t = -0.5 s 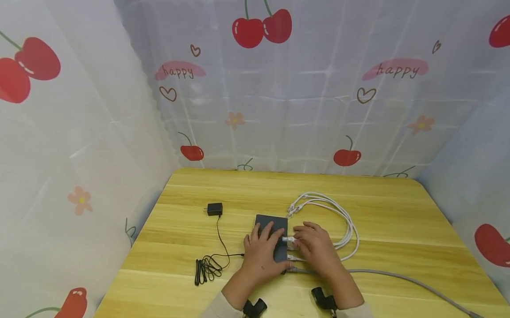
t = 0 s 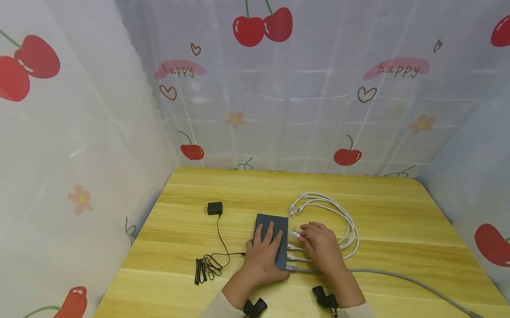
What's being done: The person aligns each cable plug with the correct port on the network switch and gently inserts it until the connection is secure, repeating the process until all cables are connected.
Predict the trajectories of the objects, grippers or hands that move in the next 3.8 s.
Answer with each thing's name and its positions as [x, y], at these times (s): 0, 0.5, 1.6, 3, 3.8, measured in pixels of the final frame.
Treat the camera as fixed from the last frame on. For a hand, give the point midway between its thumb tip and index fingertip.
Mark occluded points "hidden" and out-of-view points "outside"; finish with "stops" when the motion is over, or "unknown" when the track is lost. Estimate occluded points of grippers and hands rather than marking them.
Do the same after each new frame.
white ethernet cable: [346, 218] [346, 218] [346, 218] [342, 216] [335, 216]

